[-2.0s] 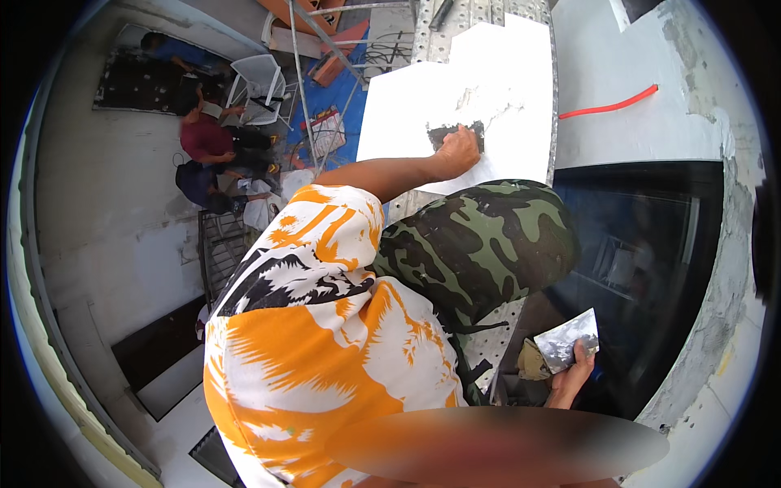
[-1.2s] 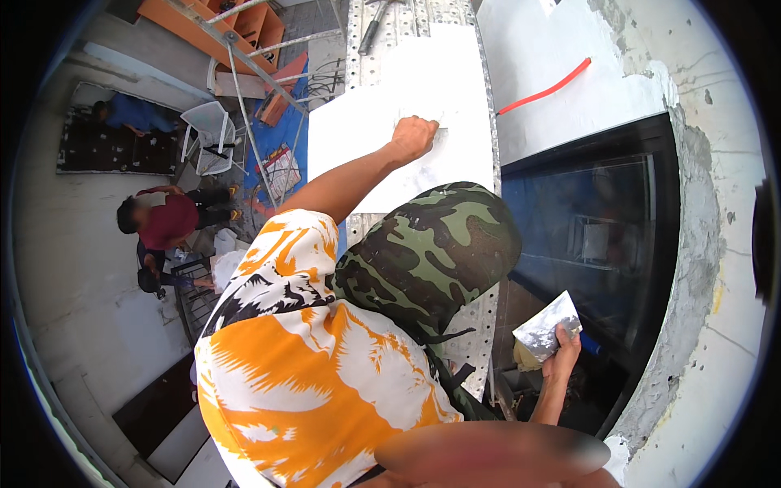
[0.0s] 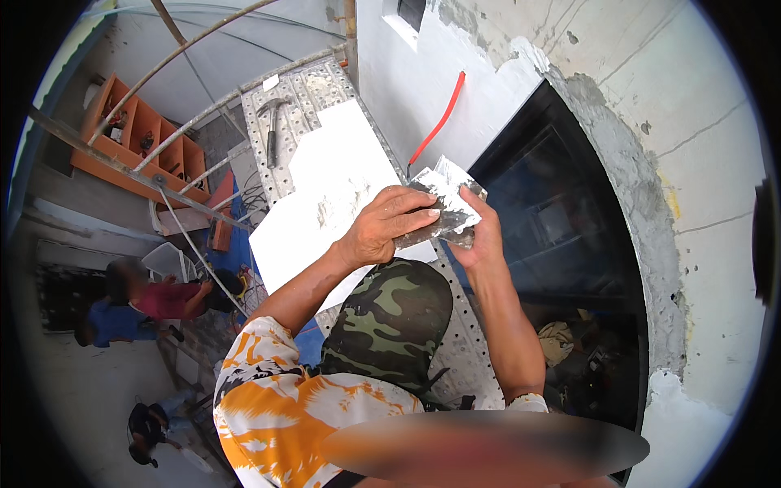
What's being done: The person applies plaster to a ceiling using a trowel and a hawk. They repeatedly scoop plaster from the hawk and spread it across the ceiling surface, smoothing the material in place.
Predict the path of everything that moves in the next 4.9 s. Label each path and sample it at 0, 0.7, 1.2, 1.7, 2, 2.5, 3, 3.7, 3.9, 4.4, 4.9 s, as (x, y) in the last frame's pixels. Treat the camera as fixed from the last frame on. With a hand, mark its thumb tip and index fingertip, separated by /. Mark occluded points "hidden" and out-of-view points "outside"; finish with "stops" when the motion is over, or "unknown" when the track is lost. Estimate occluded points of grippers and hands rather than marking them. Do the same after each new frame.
rectangular metal plaster scraper: (430, 220) (390, 186) (401, 185) (408, 173) (410, 170) (510, 192) (564, 245) (628, 257) (625, 277) (669, 257) (712, 106)
rectangular metal plaster scraper: (459, 185) (470, 176) (472, 210) (480, 214) (473, 213) (506, 228) (572, 271) (632, 313) (660, 370) (692, 429) hidden
left hand: (421, 230)/(432, 210) (366, 175)/(377, 173) (380, 173)/(392, 172) (397, 157)/(411, 158) (390, 156)/(401, 153) (481, 194)/(500, 172) (535, 249)/(565, 255) (631, 244)/(644, 252) (632, 246)/(633, 252) (687, 228)/(689, 240) (713, 76)/(717, 86)
right hand: (462, 185)/(450, 180) (489, 196)/(467, 168) (480, 219)/(472, 203) (498, 212)/(482, 205) (481, 229)/(481, 211) (532, 226)/(516, 212) (595, 266)/(586, 248) (615, 335)/(636, 310) (647, 384)/(666, 364) (689, 433)/(687, 424) unknown

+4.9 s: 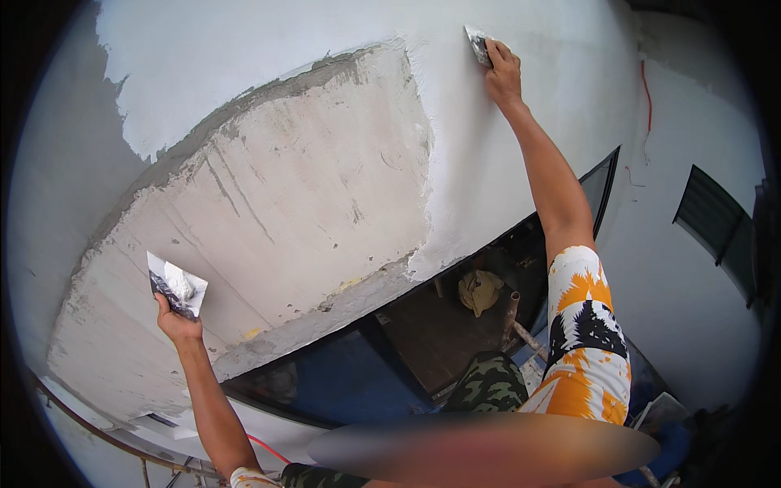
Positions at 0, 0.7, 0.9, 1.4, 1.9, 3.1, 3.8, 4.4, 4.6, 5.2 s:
rectangular metal plaster scraper: (177, 285) (185, 286) (183, 288) (180, 290) (180, 291) (308, 380) (304, 455) (312, 444) (310, 448) (310, 437)
rectangular metal plaster scraper: (480, 46) (498, 41) (487, 80) (498, 50) (514, 48) (340, 364) (379, 61) (322, 74) (408, 50) (317, 71)
left hand: (154, 291)/(163, 274) (164, 294)/(171, 277) (164, 295)/(171, 277) (162, 298)/(169, 281) (164, 299)/(169, 282) (309, 391)/(300, 382) (280, 452)/(285, 444) (291, 442)/(297, 435) (291, 446)/(296, 439) (292, 434)/(296, 427)
right hand: (493, 64)/(486, 40) (511, 64)/(501, 40) (505, 86)/(492, 64) (511, 68)/(496, 46) (520, 68)/(513, 48) (338, 354)/(336, 348) (394, 88)/(382, 70) (336, 100)/(323, 84) (409, 77)/(406, 53) (343, 91)/(322, 68)

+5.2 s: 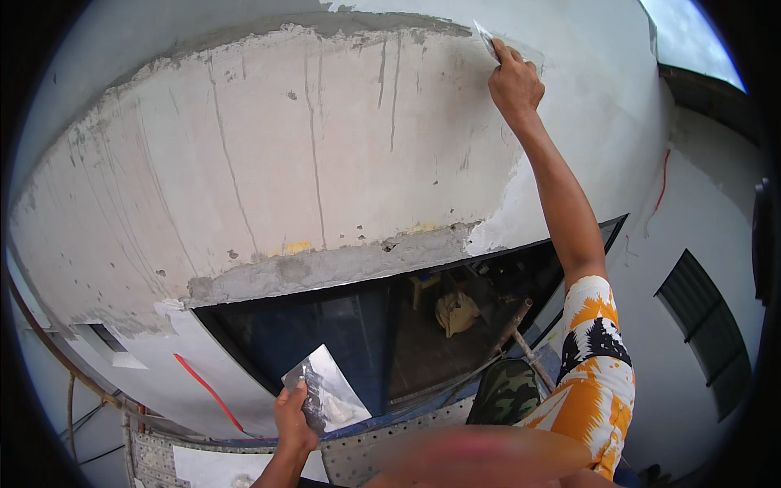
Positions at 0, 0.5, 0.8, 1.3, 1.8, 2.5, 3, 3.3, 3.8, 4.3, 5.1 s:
rectangular metal plaster scraper: (325, 392) (328, 387) (320, 385) (327, 379) (321, 378) (321, 399) (316, 406) stops
rectangular metal plaster scraper: (488, 41) (496, 45) (529, 61) (520, 55) (542, 92) (399, 26) (553, 58) (438, 38) (420, 29) (506, 49) (394, 72)
left hand: (303, 383)/(308, 376) (305, 378)/(311, 373) (300, 376)/(303, 371) (305, 372)/(307, 366) (299, 371)/(302, 364) (293, 391)/(302, 383) (290, 399)/(299, 393) (284, 392)/(294, 386) (291, 390)/(299, 383) (290, 395)/(299, 389) (287, 397)/(295, 390)
right hand: (500, 66)/(491, 42) (513, 61)/(498, 44) (543, 79)/(532, 53) (528, 76)/(525, 61) (556, 107)/(548, 82) (424, 45)/(405, 17) (550, 65)/(549, 54) (462, 55)/(448, 34) (429, 55)/(425, 31) (504, 72)/(504, 47) (415, 81)/(394, 57)

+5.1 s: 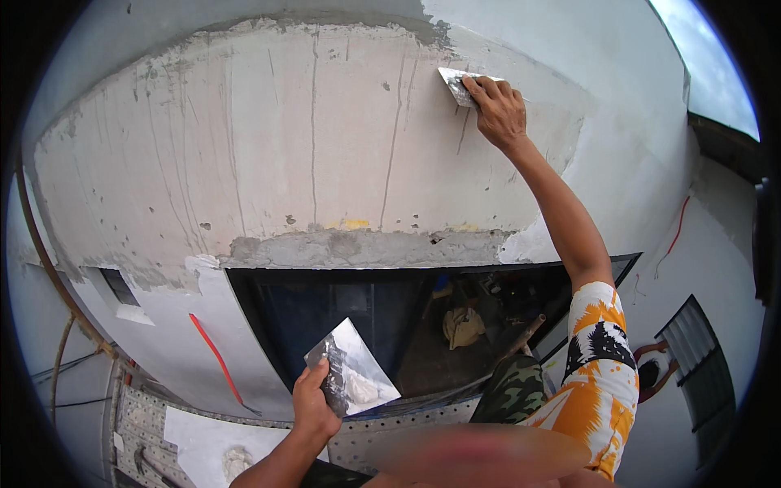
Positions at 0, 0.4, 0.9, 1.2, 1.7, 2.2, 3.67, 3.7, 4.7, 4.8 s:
rectangular metal plaster scraper: (350, 370) (356, 370) (357, 369) (360, 368) (366, 368) (361, 368) (376, 378) (376, 378) (355, 301) (391, 306)
rectangular metal plaster scraper: (465, 87) (468, 41) (416, 62) (506, 71) (549, 62) (448, 54) (463, 39) (445, 34) (385, 315) (408, 311)
left hand: (323, 359)/(331, 354) (330, 359)/(338, 353) (332, 358)/(340, 353) (335, 358)/(342, 352) (341, 358)/(349, 353) (338, 357)/(345, 353) (354, 367)/(363, 362) (354, 366)/(364, 361) (355, 331)/(349, 301) (389, 332)/(386, 306)
right hand: (481, 98)/(468, 74) (475, 62)/(473, 40) (435, 73)/(408, 64) (522, 80)/(501, 65) (551, 87)/(552, 69) (463, 61)/(441, 53) (471, 63)/(485, 48) (447, 59)/(462, 42) (397, 301)/(383, 305) (406, 291)/(391, 295)

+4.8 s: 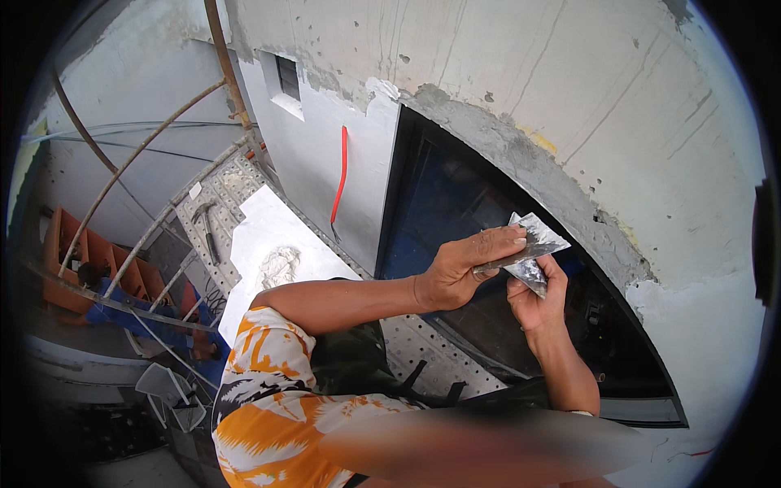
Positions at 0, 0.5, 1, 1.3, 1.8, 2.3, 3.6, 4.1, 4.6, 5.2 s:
rectangular metal plaster scraper: (522, 248) (462, 243) (410, 187) (445, 199) (455, 219) (417, 198) (446, 247) (453, 257) (449, 254) (564, 288)
rectangular metal plaster scraper: (528, 268) (560, 238) (491, 236) (531, 243) (496, 257) (648, 243) hidden (706, 283) (742, 277) (595, 348)
left hand: (499, 270)/(518, 244) (439, 218)/(455, 222) (402, 179)/(415, 183) (421, 177)/(431, 174) (441, 201)/(453, 200) (394, 177)/(409, 169) (432, 219)/(445, 217) (441, 229)/(452, 227) (440, 227)/(454, 228) (566, 277)/(573, 283)
right hand: (543, 249)/(527, 240) (573, 264)/(551, 231) (478, 258)/(481, 232) (536, 267)/(539, 240) (514, 280)/(498, 258) (655, 255)/(644, 234) unknown

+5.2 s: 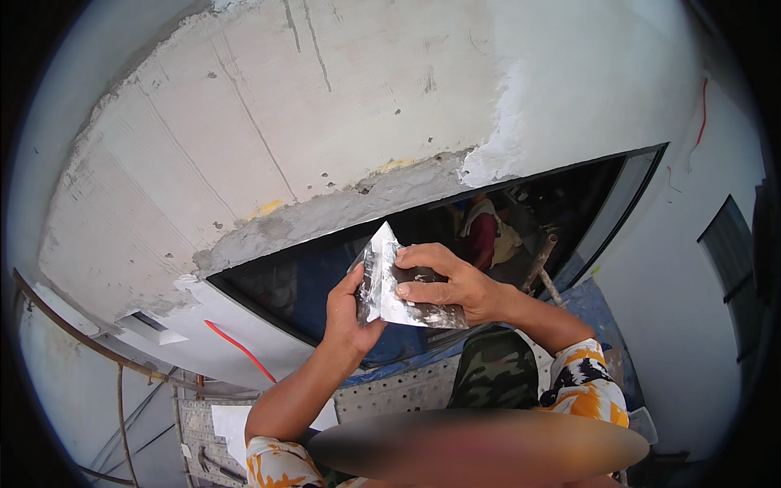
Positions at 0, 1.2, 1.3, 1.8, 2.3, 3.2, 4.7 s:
rectangular metal plaster scraper: (373, 268) (383, 334) (382, 335) (369, 372) (358, 366) (346, 369) (354, 364)
rectangular metal plaster scraper: (417, 288) outside outside hidden hidden outside (252, 65)
left hand: (362, 263)/(377, 256) (365, 346)/(370, 332) (363, 346)/(370, 330) (339, 394)/(349, 370) (332, 389)/(340, 369) (327, 380)/(336, 362) (339, 370)/(347, 354)
right hand: (425, 311)/(406, 288) (484, 5)/outside (460, 4)/outside outside (537, 1)/outside (395, 23)/outside (275, 65)/(239, 71)

